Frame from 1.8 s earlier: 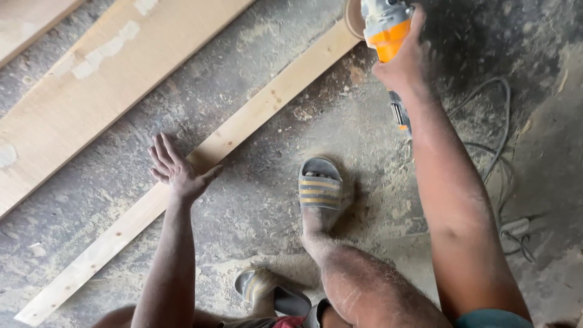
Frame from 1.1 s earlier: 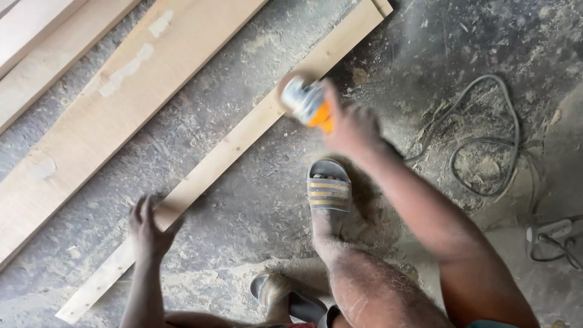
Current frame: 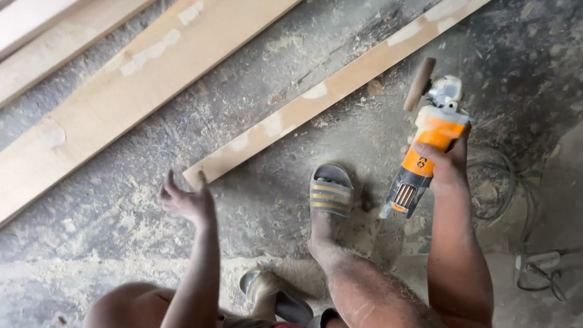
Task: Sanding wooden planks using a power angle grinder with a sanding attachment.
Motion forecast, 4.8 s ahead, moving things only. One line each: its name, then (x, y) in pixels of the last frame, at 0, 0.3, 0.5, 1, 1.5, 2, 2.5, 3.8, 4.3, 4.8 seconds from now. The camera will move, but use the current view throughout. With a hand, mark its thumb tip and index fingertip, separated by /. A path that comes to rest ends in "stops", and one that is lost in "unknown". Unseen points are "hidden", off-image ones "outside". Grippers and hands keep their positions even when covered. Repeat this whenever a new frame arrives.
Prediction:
orange angle grinder with sanding disc: (435, 135) (385, 140) (357, 146) (326, 152) (328, 158) (342, 152) (339, 150) (337, 160) (384, 110) (346, 136)
long narrow wooden plank: (369, 67) (384, 48) (393, 39) (394, 40) (406, 38) (408, 37) (408, 35) (408, 40) (416, 35) (408, 41)
left hand: (200, 168)/(170, 169) (235, 162)/(206, 146) (264, 144)/(247, 129) (227, 124)/(252, 126) (219, 144)/(262, 122) (220, 146)/(263, 123) (220, 145)/(264, 122) (224, 143)/(267, 121) stops
right hand: (413, 141)/(446, 114) (358, 144)/(405, 101) (340, 155)/(368, 114) (315, 163)/(332, 122) (322, 168)/(329, 128) (336, 159)/(346, 123) (335, 158)/(344, 121) (338, 165)/(337, 131) (380, 125)/(396, 78) (345, 145)/(351, 105)

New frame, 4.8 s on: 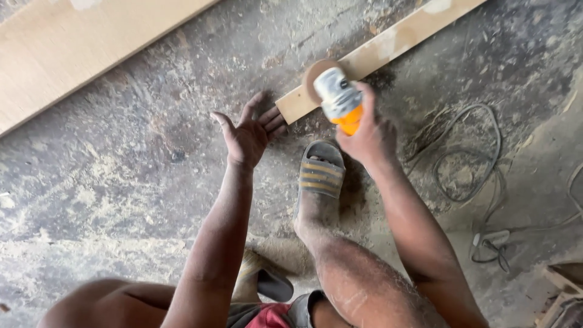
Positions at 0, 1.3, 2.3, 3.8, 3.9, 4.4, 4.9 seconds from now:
orange angle grinder with sanding disc: (348, 118) (339, 114) (344, 130) (405, 76) (370, 101) (461, 49) (370, 116)
long narrow wooden plank: (428, 19) (429, 27) (431, 23) (432, 24) (426, 30) (416, 32) (424, 29)
left hand: (211, 115)/(260, 93) (217, 113)/(265, 92) (218, 114)/(265, 91) (280, 108)/(269, 104) stops
right hand: (346, 128)/(358, 84) (341, 120)/(351, 80) (345, 133)/(352, 96) (400, 89)/(430, 50) (373, 106)/(387, 70) (452, 64)/(483, 48) (373, 123)/(384, 85)

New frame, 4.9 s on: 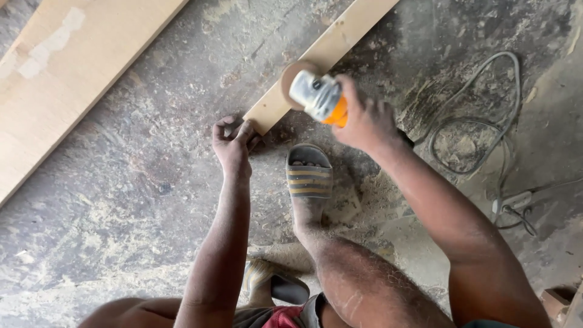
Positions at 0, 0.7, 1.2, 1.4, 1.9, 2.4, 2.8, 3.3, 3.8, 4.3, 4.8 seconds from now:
orange angle grinder with sanding disc: (335, 111) (376, 106) (222, 164) (272, 131) (295, 116) (280, 109) (263, 119) (246, 128) (304, 82) (352, 57) (341, 49)
long narrow wooden plank: (373, 7) (316, 39) (283, 55) stops
left hand: (245, 123)/(232, 121) (145, 187)/(127, 192) (158, 161)/(106, 151) (161, 159)/(111, 151) (163, 155)/(113, 147) (166, 160)/(113, 151) (154, 158)/(108, 151) (140, 159)/(108, 151) (147, 161)/(114, 152) (150, 157)/(114, 149) (154, 156)/(115, 150)
right hand: (341, 117)/(340, 77) (355, 122)/(409, 69) (235, 169)/(205, 140) (281, 137)/(272, 88) (298, 131)/(300, 76) (285, 122)/(277, 67) (271, 131)/(261, 76) (259, 137)/(238, 86) (312, 101)/(312, 37) (353, 80)/(360, 12) (344, 76)/(363, 4)

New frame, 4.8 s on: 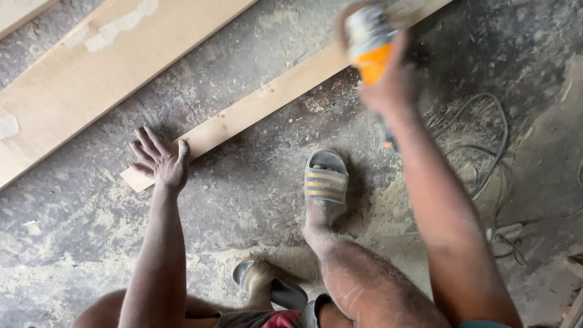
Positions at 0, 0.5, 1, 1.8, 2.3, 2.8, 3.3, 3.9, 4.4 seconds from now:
orange angle grinder with sanding disc: (374, 63) (374, 68) (434, 64) (326, 122) (319, 113) (338, 98) (281, 132) (410, 45) (341, 87)
long narrow wooden plank: (328, 62) (328, 62) (307, 69) (241, 121) stops
left hand: (183, 141)/(146, 130) (182, 144)/(145, 133) (183, 166)/(165, 146) (207, 149)/(157, 125) (205, 151)/(155, 127) (208, 150)/(154, 130) (205, 152)/(153, 132) (198, 155)/(145, 111) (210, 151)/(142, 112)
right hand: (373, 88)/(401, 26) (376, 85)/(392, 24) (416, 80)/(478, 35) (327, 130)/(338, 82) (321, 123)/(330, 72) (341, 110)/(350, 59) (288, 143)/(285, 99) (402, 71)/(446, 5) (346, 100)/(352, 45)

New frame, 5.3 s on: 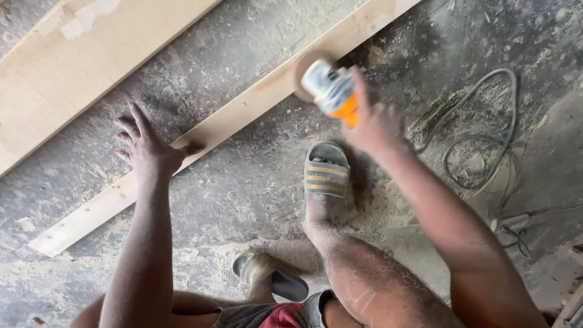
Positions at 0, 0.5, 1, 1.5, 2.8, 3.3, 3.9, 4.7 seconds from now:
orange angle grinder with sanding disc: (344, 108) (450, 45) (453, 27) (280, 150) (345, 111) (269, 139) (428, 42) (448, 21)
long narrow wooden plank: (237, 113) (237, 113) (223, 103) (211, 129) (188, 144) stops
left hand: (197, 149)/(127, 100) (197, 141)/(129, 99) (216, 150)/(183, 107) (202, 159)/(158, 117) (189, 145)/(148, 116) (180, 143)/(151, 115) (202, 152)/(152, 117) (206, 153)/(156, 115)
right hand: (350, 112)/(354, 61) (440, 65)/(482, 1) (434, 44)/outside (283, 151)/(271, 117) (339, 116)/(354, 71) (278, 139)/(270, 93) (418, 66)/outside (438, 31)/(466, 9)

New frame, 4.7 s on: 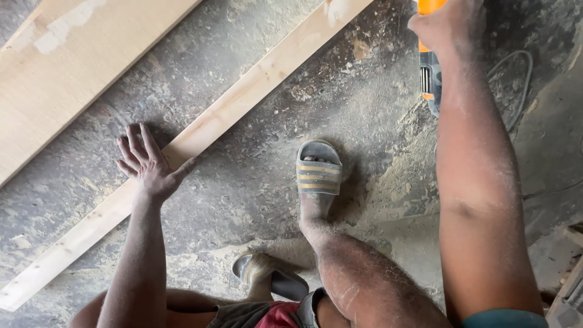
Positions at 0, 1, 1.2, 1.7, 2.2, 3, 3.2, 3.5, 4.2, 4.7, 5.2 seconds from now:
orange angle grinder with sanding disc: (431, 11) (398, 17) (382, 22) (307, 73) (320, 86) (403, 11) (332, 53) (246, 143) (416, 26) (277, 122) (412, 42)
long narrow wooden plank: (182, 150) (182, 150) (182, 150) (182, 150) (182, 150) (182, 150) (182, 150) (182, 150) (182, 150) (182, 150) (197, 143)
left hand: (196, 162)/(144, 128) (199, 161)/(146, 127) (199, 161)/(146, 128) (198, 163)/(145, 130) (197, 161)/(143, 132) (197, 158)/(143, 128) (196, 158)/(143, 128) (193, 160)/(133, 127) (198, 160)/(135, 131) (191, 158)/(130, 131) (190, 162)/(145, 134)
right hand: (421, 22)/outside (390, 33)/(416, 0) (372, 47)/(406, 2) (318, 82)/(315, 29) (327, 93)/(326, 44) (397, 41)/outside (335, 71)/(348, 14) (264, 142)/(237, 101) (410, 54)/outside (285, 131)/(279, 81) (399, 63)/(437, 10)

